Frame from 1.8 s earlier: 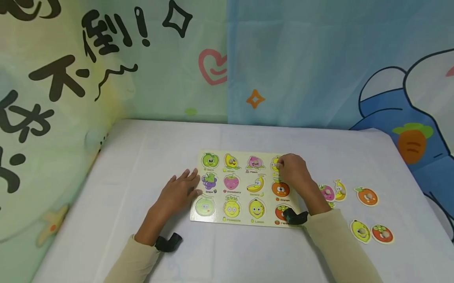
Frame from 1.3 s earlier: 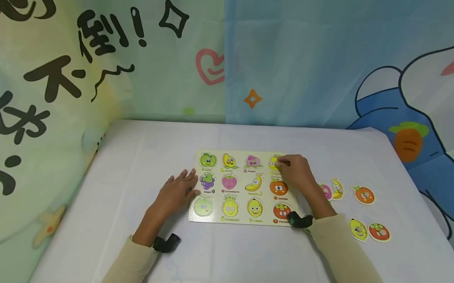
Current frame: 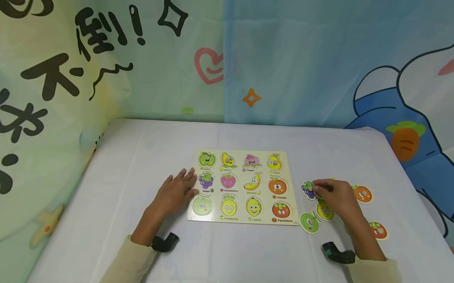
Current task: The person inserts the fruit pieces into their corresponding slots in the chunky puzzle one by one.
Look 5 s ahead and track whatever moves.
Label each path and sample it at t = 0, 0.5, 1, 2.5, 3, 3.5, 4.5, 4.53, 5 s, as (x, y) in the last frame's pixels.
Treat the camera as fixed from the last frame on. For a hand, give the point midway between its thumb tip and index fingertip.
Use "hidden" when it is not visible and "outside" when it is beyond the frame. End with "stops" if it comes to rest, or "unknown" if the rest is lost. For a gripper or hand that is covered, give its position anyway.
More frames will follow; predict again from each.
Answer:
purple grape puzzle piece: (309, 189) (308, 189) (304, 183) (252, 166) (224, 169) (207, 180) stops
right hand: (318, 183) (315, 187) (313, 179) (262, 163) (235, 167) (220, 176) stops

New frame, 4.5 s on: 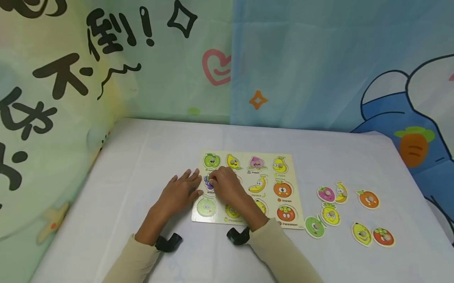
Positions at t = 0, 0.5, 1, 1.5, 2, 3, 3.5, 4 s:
pink strawberry puzzle piece: (326, 194) (326, 194) (326, 194) (326, 194) (326, 194) (326, 194) (326, 194) (312, 185)
right hand: (219, 179) (223, 178) (235, 182) (263, 178) (299, 177) (336, 186) (331, 190) (319, 182)

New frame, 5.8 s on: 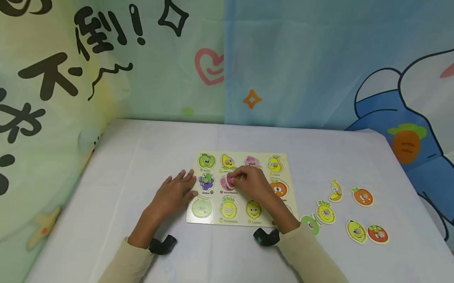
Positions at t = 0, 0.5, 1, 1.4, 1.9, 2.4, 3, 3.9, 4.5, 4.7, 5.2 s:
right hand: (240, 178) (236, 179) (236, 180) (235, 179) (236, 179) (241, 174) (276, 163) (336, 178) (341, 189) (341, 189) (344, 184)

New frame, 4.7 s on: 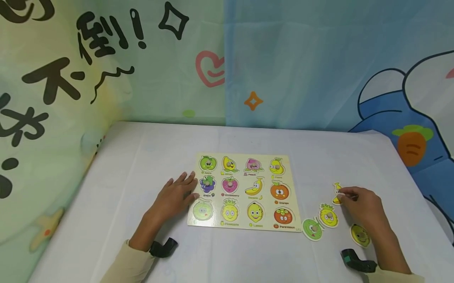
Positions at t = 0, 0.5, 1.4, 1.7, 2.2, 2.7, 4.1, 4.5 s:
yellow banana puzzle piece: (339, 194) (341, 187) (294, 180) (282, 181) (267, 184) (259, 187) stops
right hand: (344, 192) (347, 186) (299, 181) (288, 182) (275, 184) (268, 186) (263, 187) (264, 187)

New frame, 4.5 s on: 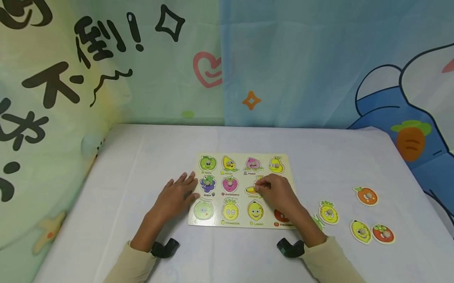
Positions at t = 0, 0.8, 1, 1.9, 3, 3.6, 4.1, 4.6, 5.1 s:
orange fruit puzzle piece: (367, 196) (367, 196) (367, 196) (367, 196) (367, 196) (367, 196) (364, 197) (364, 196) (354, 190)
right hand: (264, 185) (266, 181) (271, 181) (302, 182) (350, 187) (374, 190) (371, 192) (370, 191) (362, 186)

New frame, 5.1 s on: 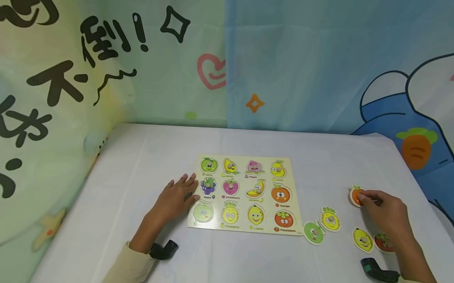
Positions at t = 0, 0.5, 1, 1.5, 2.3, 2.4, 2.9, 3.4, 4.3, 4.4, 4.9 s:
orange fruit puzzle piece: (358, 197) (345, 193) (317, 188) (296, 189) (282, 193) stops
right hand: (365, 193) (351, 189) (324, 185) (303, 185) (290, 189) (290, 189) (286, 189) (287, 190) (288, 190) (288, 190) (299, 188)

